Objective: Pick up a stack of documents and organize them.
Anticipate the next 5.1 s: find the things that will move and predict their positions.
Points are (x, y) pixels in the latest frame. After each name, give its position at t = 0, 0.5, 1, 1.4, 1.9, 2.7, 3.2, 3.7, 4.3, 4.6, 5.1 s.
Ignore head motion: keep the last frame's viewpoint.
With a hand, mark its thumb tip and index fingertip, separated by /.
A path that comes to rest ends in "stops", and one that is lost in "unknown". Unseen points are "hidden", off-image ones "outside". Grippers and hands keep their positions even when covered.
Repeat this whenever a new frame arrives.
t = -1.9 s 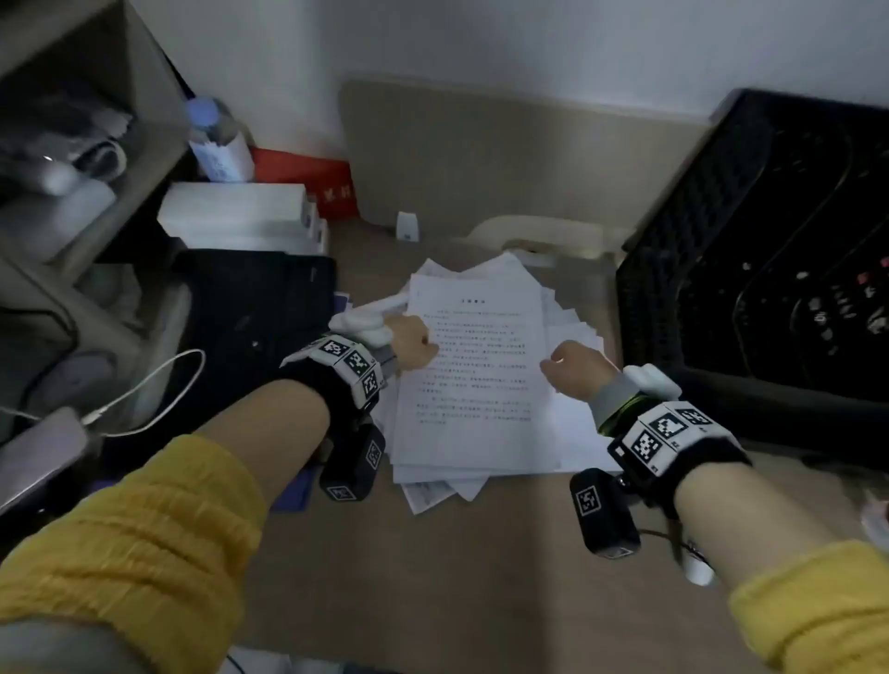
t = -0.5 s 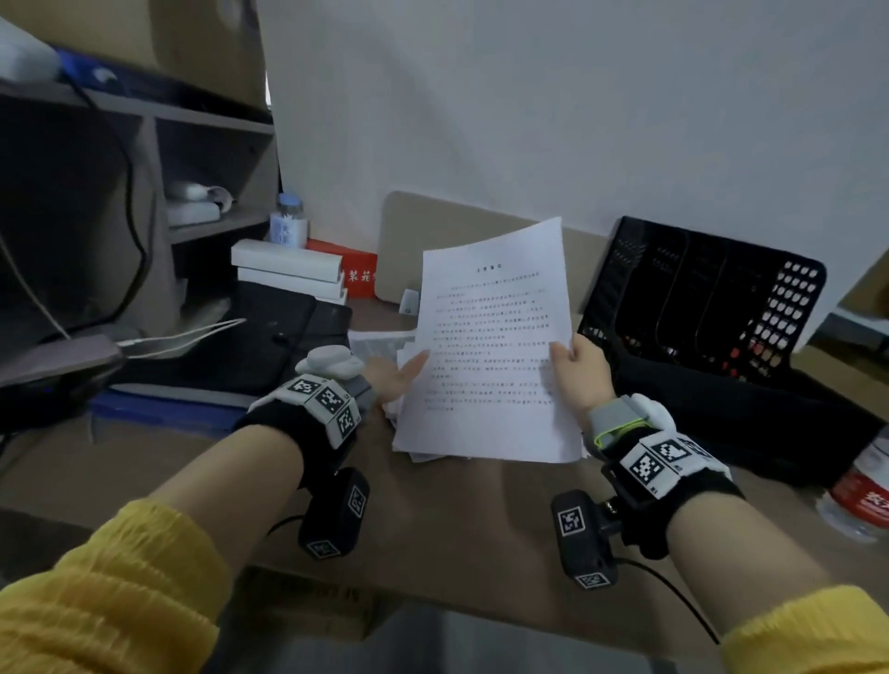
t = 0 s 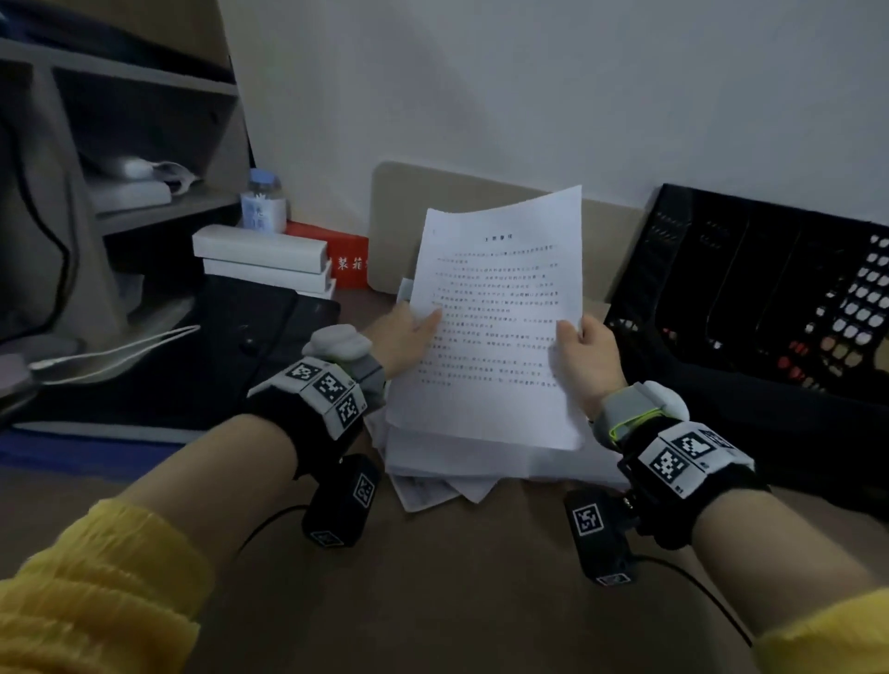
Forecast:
sheaf of printed text documents: (493, 327) (502, 313) (500, 321) (489, 296) (500, 280) (489, 288) (451, 304) (462, 314) (456, 319) (428, 285) (413, 276)
contract with title cover page: (486, 461) (486, 461) (486, 461) (486, 461) (486, 461) (486, 461) (486, 461) (486, 461) (488, 443) (470, 431) (456, 416)
left hand: (444, 308)/(432, 336) (457, 297)/(440, 302) (459, 333)/(451, 330) (444, 305)/(438, 317) (467, 288)/(465, 292) (448, 315)/(448, 319) (419, 320)/(413, 323) (429, 326)/(423, 330) (423, 328)/(420, 332) (397, 302)/(397, 307) (382, 294)/(381, 297)
right hand: (560, 324)/(572, 345) (559, 306)/(547, 309) (570, 321)/(554, 313) (546, 334)/(539, 347) (553, 323)/(546, 309) (558, 337)/(544, 347) (573, 383)/(576, 376) (574, 395)/(589, 379) (530, 405)/(542, 375) (503, 396)/(504, 363) (485, 393)/(515, 361)

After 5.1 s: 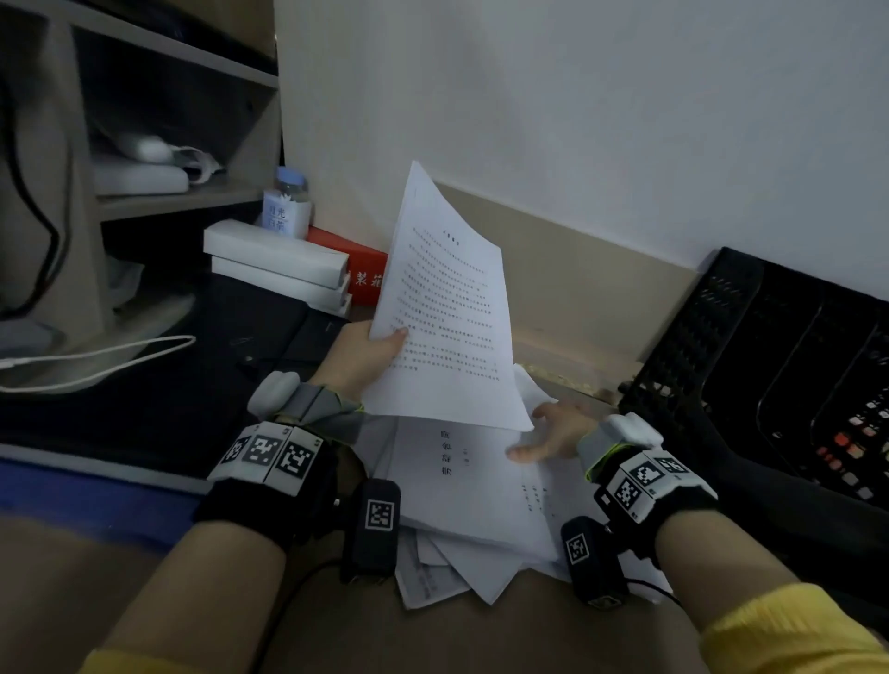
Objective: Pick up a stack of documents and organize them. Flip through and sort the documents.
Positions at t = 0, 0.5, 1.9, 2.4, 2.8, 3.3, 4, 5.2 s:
sheaf of printed text documents: (444, 313) (422, 307) (509, 290) (489, 292) (505, 304) (542, 337) (492, 375) (467, 357)
contract with title cover page: (472, 479) (473, 462) (521, 344) (525, 340) (548, 317) (560, 342) (506, 378) (479, 360)
document with short letter text: hidden hidden hidden (504, 501) (504, 501) (504, 501) (504, 501) (538, 473)
left hand: (407, 328)/(404, 329) (390, 321)/(394, 327) (532, 330)/(525, 316) (480, 324)/(492, 328) (476, 298)/(486, 320) (492, 367)/(496, 347) (462, 376)/(460, 378) (442, 360)/(436, 365)
right hand: (504, 451)/(537, 415) (489, 496)/(492, 431) (541, 278)/(496, 282) (532, 321)/(522, 309) (570, 379)/(570, 375) (572, 389)/(576, 368) (603, 441)/(614, 436) (584, 456)/(584, 466)

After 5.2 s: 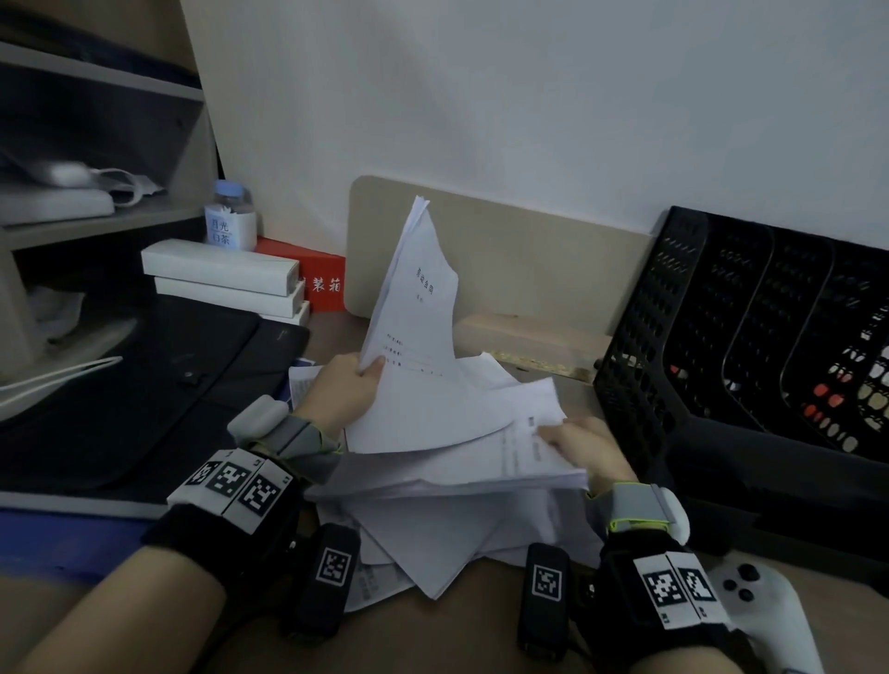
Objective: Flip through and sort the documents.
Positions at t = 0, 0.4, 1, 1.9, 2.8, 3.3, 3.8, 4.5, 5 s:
sheaf of printed text documents: (413, 347) (412, 353) (415, 352) (398, 341) (411, 284) (439, 351) (462, 385) (471, 300) (450, 320)
contract with title cover page: (417, 347) (415, 356) (417, 354) (403, 343) (429, 271) hidden hidden hidden hidden
document with short letter text: (479, 456) (490, 405) (527, 385) (620, 322) (527, 343) (482, 380) (470, 389) (481, 304) (455, 322)
left hand: (384, 353)/(383, 359) (382, 357)/(380, 369) (384, 356)/(380, 365) (368, 344)/(368, 358) (400, 347)/(393, 362) (390, 374)/(400, 373) (410, 346)/(410, 349) (405, 345)/(417, 335) (404, 369)/(407, 351)
right hand: (544, 436)/(546, 446) (523, 411)/(506, 387) (537, 412)/(528, 408) (609, 396)/(611, 376) (595, 395)/(592, 407) (567, 387)/(554, 379) (560, 379)/(544, 372) (531, 361)/(529, 349) (517, 372)/(517, 372)

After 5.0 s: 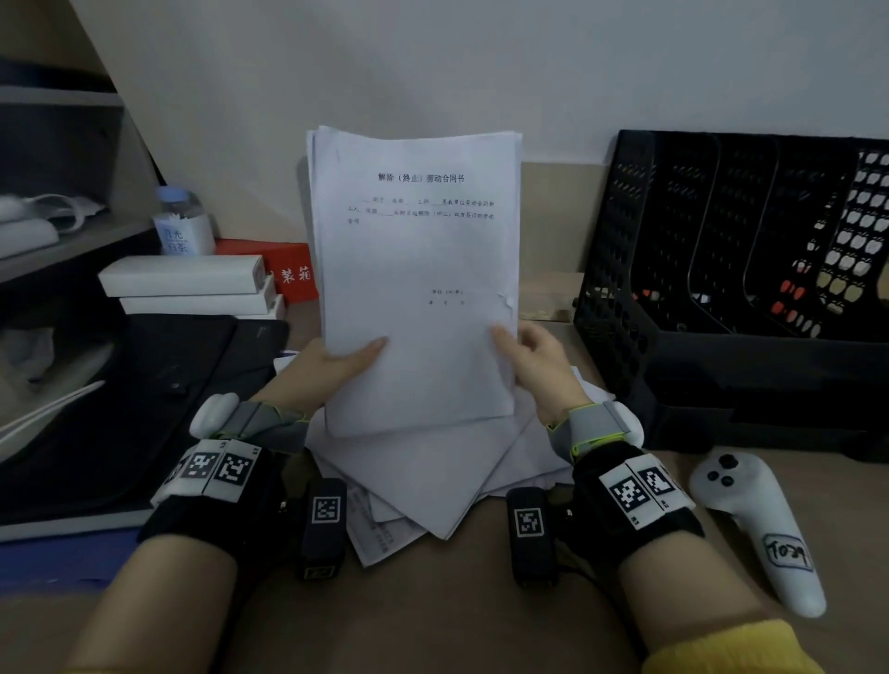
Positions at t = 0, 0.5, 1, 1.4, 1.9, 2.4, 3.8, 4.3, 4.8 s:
sheaf of printed text documents: (420, 285) (400, 343) (399, 343) (400, 334) (384, 291) (408, 309) (363, 247) (351, 237) (314, 218)
document with short letter text: (420, 285) (403, 345) (402, 346) (403, 336) (387, 294) (409, 316) (368, 250) (355, 240) (318, 220)
exam paper with pictures: (431, 466) (444, 464) (447, 459) (436, 462) (524, 342) (497, 337) (479, 408) (463, 394) (477, 318)
left hand: (384, 341)/(383, 323) (369, 364)/(362, 357) (366, 364)/(359, 359) (366, 357)/(362, 353) (355, 320)/(352, 312) (387, 322)/(390, 320) (339, 285)/(330, 279) (324, 281)/(319, 272) (295, 268)/(286, 259)
right hand: (493, 323)/(494, 324) (542, 345)/(550, 341) (533, 347)/(554, 351) (492, 384)/(509, 389) (577, 286)/(549, 298) (450, 350)/(453, 324) (423, 442)/(479, 389) (457, 408)/(464, 397) (545, 341)/(538, 332)

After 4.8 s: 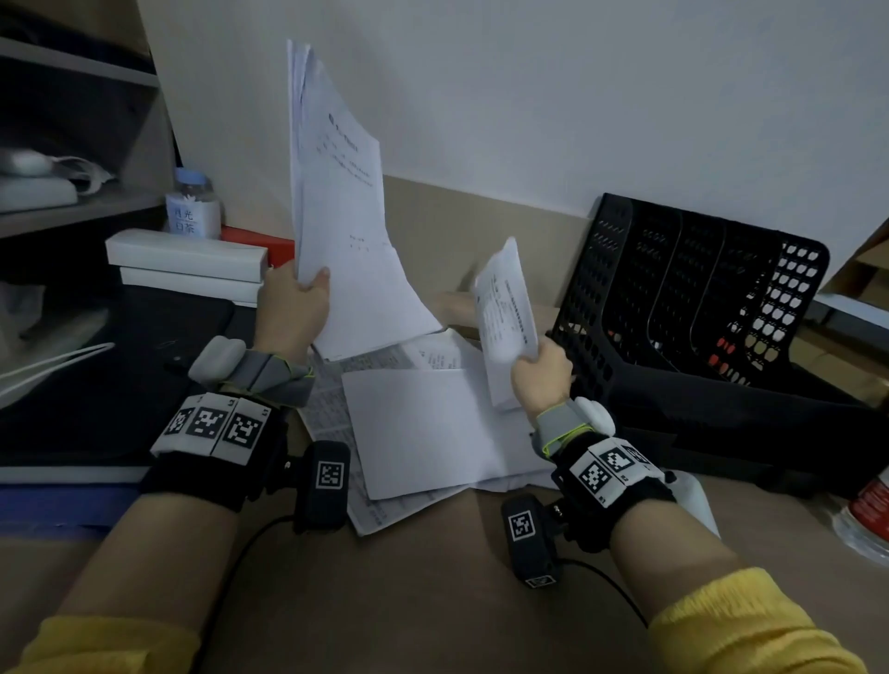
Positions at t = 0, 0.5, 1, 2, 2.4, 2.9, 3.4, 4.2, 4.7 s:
sheaf of printed text documents: (347, 222) (332, 261) (354, 260) (385, 259) (439, 347) (471, 300) (466, 295) (428, 277) (368, 222)
document with short letter text: (350, 225) (341, 282) (364, 261) hidden hidden hidden hidden hidden hidden
exam paper with pictures: (506, 322) (494, 230) (421, 349) (437, 345) (451, 353) (483, 300) (472, 296) (431, 280) (374, 222)
left hand: (324, 263)/(312, 254) (332, 299)/(322, 287) (345, 321)/(343, 327) (377, 290)/(367, 323) (420, 313)/(408, 326) (422, 335)/(425, 310) (420, 360)/(428, 337) (391, 299)/(389, 308) (337, 255)/(337, 261)
right hand: (529, 360)/(523, 352) (586, 313)/(594, 288) (509, 331)/(500, 326) (503, 351)/(492, 353) (512, 344)/(505, 338) (540, 320)/(544, 297) (481, 356)/(488, 353) (481, 351)/(483, 343) (421, 418)/(424, 377)

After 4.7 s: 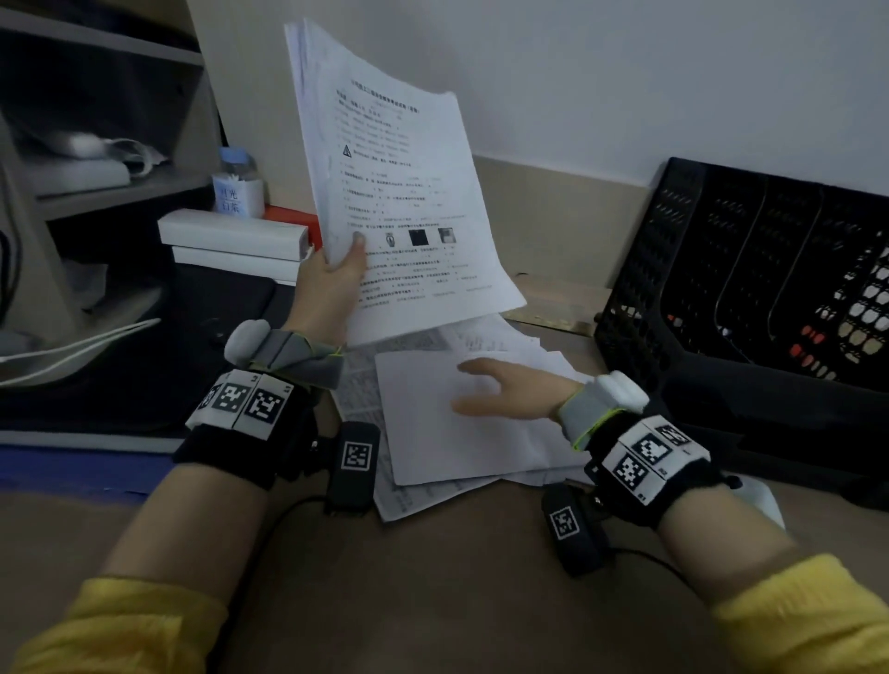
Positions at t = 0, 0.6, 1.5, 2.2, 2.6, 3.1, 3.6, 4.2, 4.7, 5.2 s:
sheaf of printed text documents: (400, 195) (400, 166) (385, 156) (372, 139) (379, 164) (394, 169) (411, 190) (429, 196) (418, 242) (427, 279)
exam paper with pictures: (406, 195) (404, 166) (390, 156) (376, 139) (383, 164) (398, 168) (418, 197) hidden hidden hidden
stapled handout with bold heading: (458, 420) (434, 409) (496, 353) (427, 391) (425, 387) (432, 380) (451, 336) (471, 276) (462, 292) (440, 299)
left hand: (367, 230)/(369, 237) (364, 206)/(371, 214) (352, 207)/(358, 211) (347, 196)/(355, 203) (356, 214)/(350, 217) (364, 220)/(364, 220) (375, 226)/(376, 265) (428, 287)/(434, 298) (431, 271)/(435, 288) (441, 276)/(439, 276)
right hand: (452, 403)/(458, 360) (454, 471)/(435, 400) (596, 309)/(593, 298) (465, 372)/(480, 376) (494, 400)/(527, 396) (523, 369)/(539, 372) (554, 263)/(545, 259) (507, 158)/(501, 164) (427, 277)/(440, 225) (422, 250)/(445, 237)

